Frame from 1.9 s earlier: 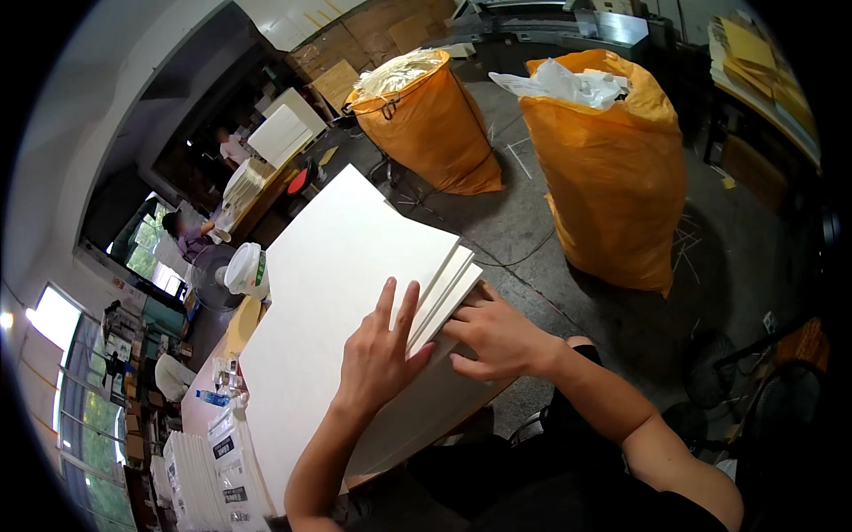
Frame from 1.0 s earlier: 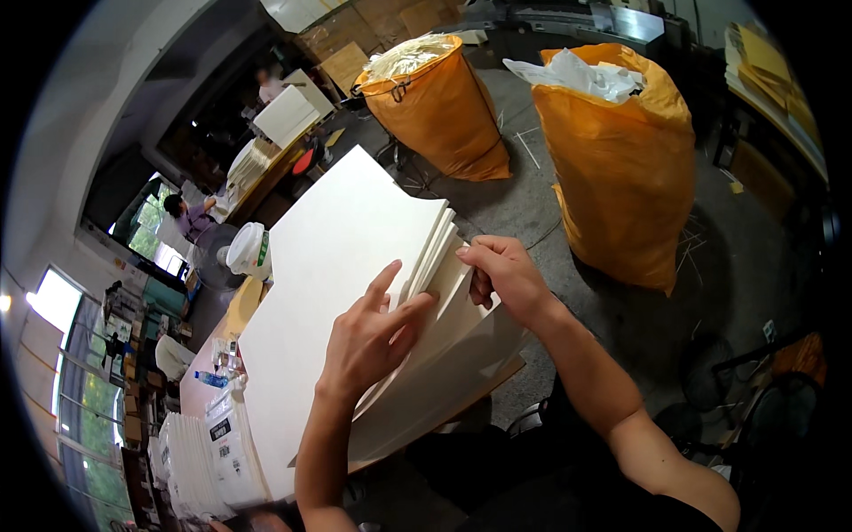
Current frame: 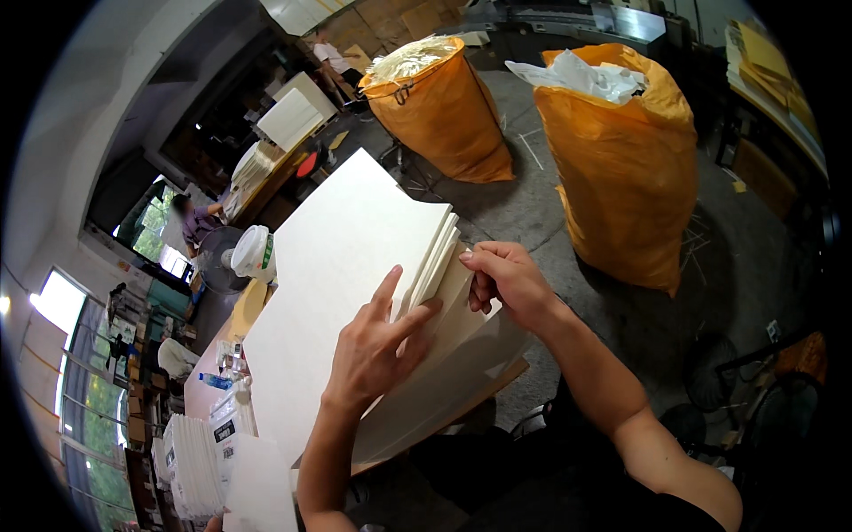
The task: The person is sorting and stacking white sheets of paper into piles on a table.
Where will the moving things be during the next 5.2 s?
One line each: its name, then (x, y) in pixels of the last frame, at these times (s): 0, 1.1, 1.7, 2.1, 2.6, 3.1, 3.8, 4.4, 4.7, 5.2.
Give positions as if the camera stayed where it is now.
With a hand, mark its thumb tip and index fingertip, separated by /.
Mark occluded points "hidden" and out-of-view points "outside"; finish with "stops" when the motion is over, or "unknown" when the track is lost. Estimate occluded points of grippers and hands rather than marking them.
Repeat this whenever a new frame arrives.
bundle of white paper sheets: (335, 313) (335, 313) (329, 315) (333, 316) (312, 338) (271, 410) (343, 375) (211, 461) (263, 445) (273, 438)
left hand: (423, 338)/(440, 302) (427, 338)/(437, 301) (434, 349)/(437, 303) (434, 348)/(439, 301) (386, 383)/(367, 341) (339, 476)/(327, 469) (332, 470)/(331, 443) (290, 506)/(289, 493) (315, 483)/(318, 476) (311, 496)/(311, 493)
right hand: (464, 252)/(483, 278) (465, 263)/(479, 285) (475, 248)/(485, 274) (494, 279)/(507, 285) (447, 375)/(451, 332) (469, 374)/(477, 314) (483, 333)/(459, 296) (268, 458)/(269, 435) (329, 449)/(337, 438) (503, 422)/(505, 420)

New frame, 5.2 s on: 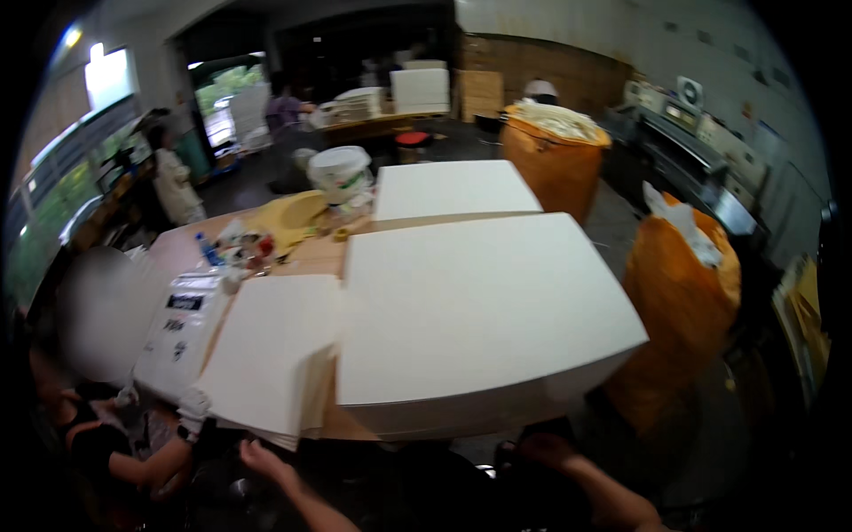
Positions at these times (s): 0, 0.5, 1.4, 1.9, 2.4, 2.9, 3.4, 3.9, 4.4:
left hand: (246, 433)/(245, 429) (556, 331)/(570, 315) (566, 351)/(571, 318) (565, 361)/(569, 329) (567, 354)/(585, 325) (565, 361)/(584, 326) (559, 365)/(595, 326) (566, 340)/(590, 312) (574, 352)/(584, 325)
right hand: (521, 453)/(517, 454) (629, 336)/(632, 355) (635, 287)/(633, 313) (634, 285)/(631, 309) (632, 285)/(632, 309) (634, 286)/(633, 310) (575, 383)/(573, 361) (620, 331)/(632, 341) (626, 292)/(626, 315)

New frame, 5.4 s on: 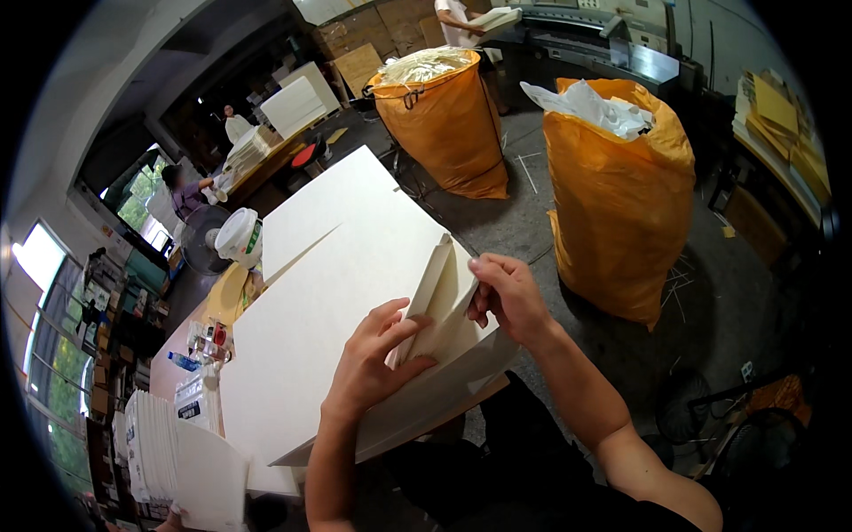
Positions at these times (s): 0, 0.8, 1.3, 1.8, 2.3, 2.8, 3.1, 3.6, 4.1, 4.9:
left hand: (432, 362)/(429, 321) (422, 350)/(425, 317) (429, 361)/(429, 320) (434, 351)/(431, 295) (417, 328)/(443, 296) (441, 359)/(441, 314) (432, 356)/(440, 313) (430, 352)/(438, 315) (421, 340)/(435, 311) (433, 354)/(445, 313)
right hand: (475, 259)/(484, 287) (470, 269)/(483, 293) (487, 274)/(495, 291) (469, 352)/(462, 329) (469, 283)/(491, 301) (470, 265)/(486, 290) (476, 266)/(489, 293) (475, 265)/(484, 294) (468, 273)/(481, 298) (473, 265)/(485, 290)

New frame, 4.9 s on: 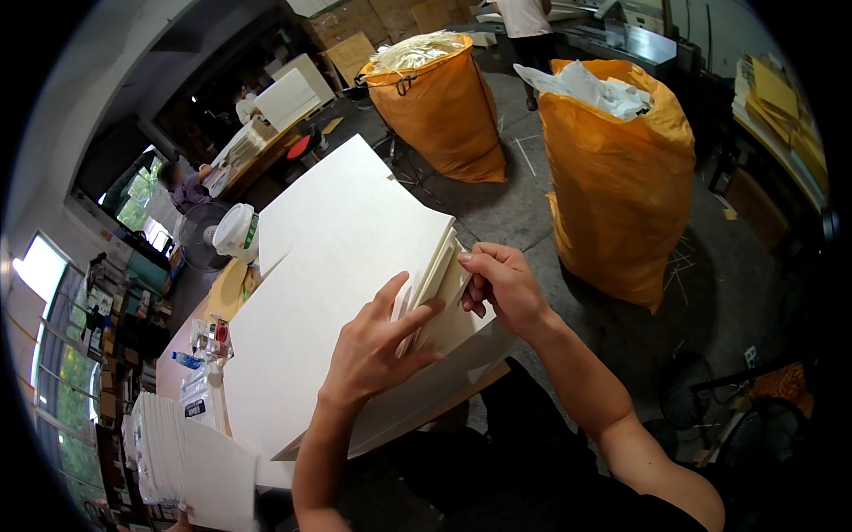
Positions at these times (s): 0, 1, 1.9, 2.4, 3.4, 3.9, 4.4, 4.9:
left hand: (428, 345)/(438, 303) (437, 331)/(428, 272) (437, 349)/(439, 301) (422, 330)/(447, 294) (432, 338)/(445, 301) (418, 325)/(440, 295) (435, 350)/(443, 302) (448, 352)/(466, 306)
right hand: (464, 252)/(478, 278) (496, 296)/(515, 295) (474, 258)/(484, 286) (473, 271)/(485, 294) (470, 261)/(479, 285) (464, 272)/(477, 294) (474, 261)/(482, 286) (460, 362)/(445, 334)

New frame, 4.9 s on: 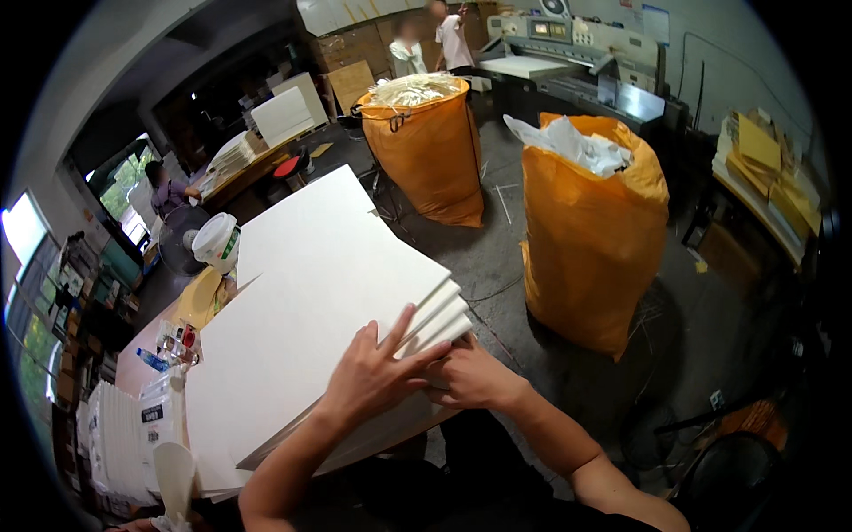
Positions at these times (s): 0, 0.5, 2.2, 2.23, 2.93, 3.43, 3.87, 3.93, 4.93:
bundle of white paper sheets: (313, 332) (313, 340) (204, 408) (189, 412) (224, 424) (222, 426) (208, 429) stops
left hand: (414, 381)/(435, 339) (257, 453)/(242, 423) (219, 526)/(207, 507) (215, 527)/(203, 510) (236, 484)/(237, 477) (229, 487)/(234, 481) (230, 459)/(228, 435) (234, 449)/(235, 430) (387, 362)/(388, 355)
right hand: (424, 391)/(412, 364) (417, 401)/(429, 364) (231, 463)/(232, 431) (217, 460)/(215, 428) (249, 451)/(265, 443) (303, 518)/(305, 510) (519, 311)/(509, 301) (512, 306)/(497, 291) (467, 320)/(493, 329)

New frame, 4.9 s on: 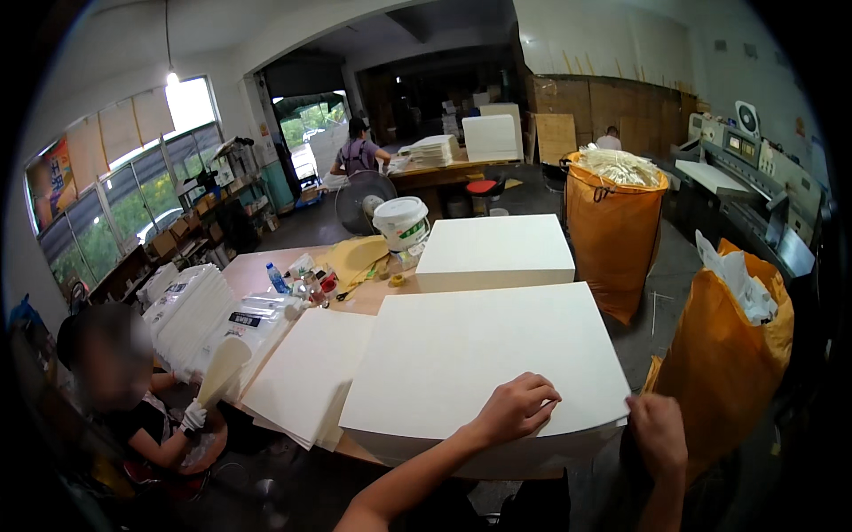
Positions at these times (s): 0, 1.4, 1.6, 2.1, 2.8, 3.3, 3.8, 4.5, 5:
left hand: (550, 405)/(552, 401) (548, 429)/(559, 396) (547, 414)/(559, 388) (547, 416)/(564, 392) (546, 428)/(568, 399) (552, 419)/(569, 391) (552, 398)/(575, 392) (554, 419)/(574, 395) (557, 426)/(574, 399)
right hand: (626, 400)/(638, 417) (620, 359)/(617, 385) (611, 363)/(610, 390) (615, 365)/(617, 393) (571, 437)/(576, 419) (604, 424)/(609, 425) (616, 375)/(615, 399) (623, 373)/(618, 397) (622, 371)/(619, 396)

